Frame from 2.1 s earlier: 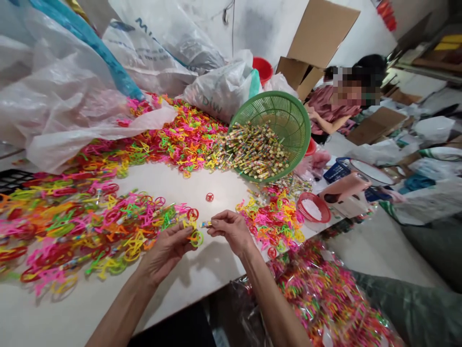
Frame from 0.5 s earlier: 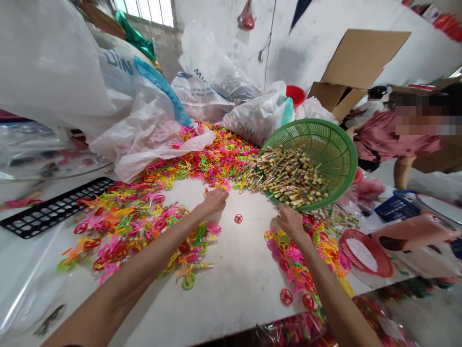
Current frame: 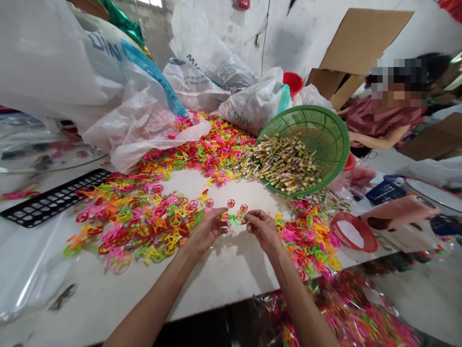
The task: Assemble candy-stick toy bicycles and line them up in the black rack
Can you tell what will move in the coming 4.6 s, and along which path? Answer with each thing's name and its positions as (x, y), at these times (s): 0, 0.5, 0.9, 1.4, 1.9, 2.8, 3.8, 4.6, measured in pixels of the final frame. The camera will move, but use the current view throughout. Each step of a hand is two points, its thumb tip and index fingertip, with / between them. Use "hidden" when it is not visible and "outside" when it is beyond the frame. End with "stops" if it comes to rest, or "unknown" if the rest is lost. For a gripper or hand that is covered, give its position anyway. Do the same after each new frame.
green toy bicycle with yellow wheels: (232, 220) (225, 230) (232, 243) (232, 248) (228, 246) (223, 242) hidden hidden
wrapped candy sticks: (246, 221) (249, 233) (244, 242) (249, 248) (245, 244) (237, 244) (238, 236) (234, 252)
yellow toy bicycle with red wheels: hidden hidden hidden hidden hidden hidden (223, 239) (226, 252)
left hand: (228, 212)/(229, 211) (227, 222)/(223, 219) (231, 239)/(229, 229) (234, 244)/(232, 233) (230, 245)/(230, 233) (225, 238)/(225, 229) (226, 239)/(226, 233) (230, 252)/(228, 243)
right hand: (246, 215)/(248, 215) (251, 226)/(252, 228) (247, 233)/(247, 234) (246, 235)/(252, 245) (244, 231)/(248, 238) (240, 231)/(240, 235) (242, 233)/(244, 230) (237, 241)/(237, 247)

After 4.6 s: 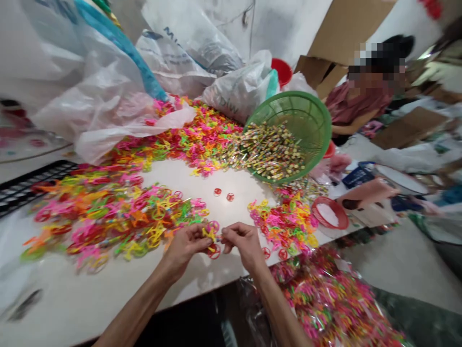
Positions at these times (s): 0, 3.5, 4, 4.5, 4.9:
wrapped candy stick: hidden hidden hidden (230, 273) (206, 267)

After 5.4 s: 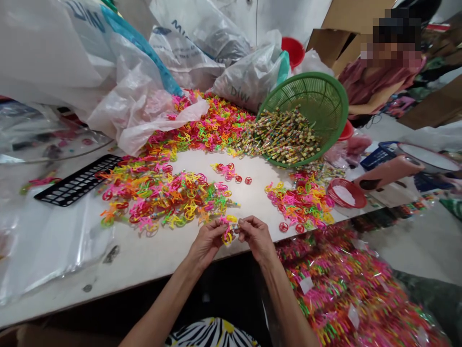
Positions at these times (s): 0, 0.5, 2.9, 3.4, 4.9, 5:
black slotted rack: (78, 180) (78, 180) (132, 238) (204, 230) stops
pink toy bicycle with yellow wheels: (227, 230) (205, 214) hidden hidden hidden hidden
wrapped candy stick: (236, 227) (217, 213) hidden hidden hidden hidden
orange candy-stick toy bicycle: hidden hidden (207, 214) (198, 220) (155, 240) (154, 239)
left hand: (230, 226)/(227, 225) (205, 211)/(202, 210) (114, 242)/(108, 240) (194, 281)/(198, 277) (159, 244)/(164, 236) (158, 244)/(164, 237)
right hand: (240, 220)/(241, 225) (225, 210)/(224, 213) (221, 212)/(219, 216) (198, 225)/(198, 225) (164, 237)/(160, 239) (164, 239)/(159, 240)

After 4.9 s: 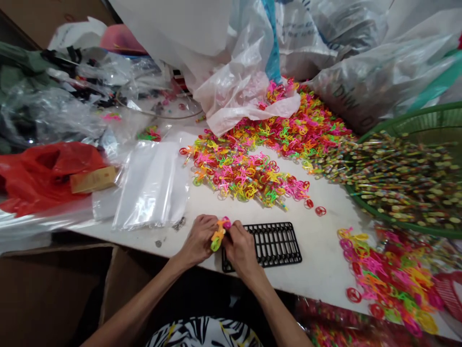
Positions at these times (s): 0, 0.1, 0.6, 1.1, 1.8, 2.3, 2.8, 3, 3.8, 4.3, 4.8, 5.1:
orange candy-stick toy bicycle: (219, 234) (219, 233) (225, 231) (226, 231) (228, 230) (230, 230) (235, 228) (235, 228) (235, 228) (235, 228) hidden hidden
green and yellow candy-stick toy bicycle: hidden hidden (287, 201) (265, 236) (248, 265) (230, 270) (232, 270) (233, 271) (237, 272) (237, 272) hidden hidden
green candy-stick toy bicycle: hidden hidden hidden hidden hidden hidden hidden hidden (319, 253) (268, 236) (267, 254) (267, 254)
right hand: (228, 235)/(223, 235) (227, 237)/(222, 234) (289, 210)/(284, 209) (252, 240)/(253, 234) (233, 257)/(231, 256) (235, 264)/(225, 263) (288, 194)/(286, 190) (293, 196)/(288, 196) (258, 238)/(263, 234) (240, 229)/(236, 225) (267, 204)/(262, 201) (275, 226)/(272, 222)

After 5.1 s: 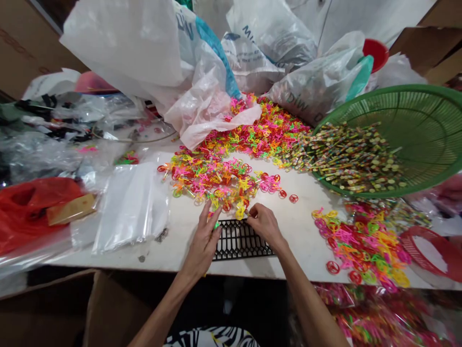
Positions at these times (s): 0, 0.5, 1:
yellow and red candy-stick toy bicycle: (241, 207) (235, 247) (214, 261)
right hand: (251, 218)/(248, 215) (225, 251)/(226, 251) (224, 250)/(217, 247)

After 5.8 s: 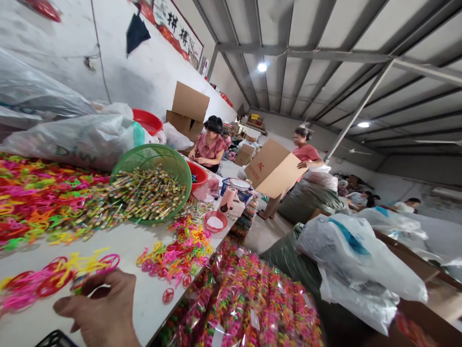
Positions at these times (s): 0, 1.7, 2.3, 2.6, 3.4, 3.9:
yellow and magenta candy-stick toy bicycle: (85, 267) hidden hidden hidden outside outside

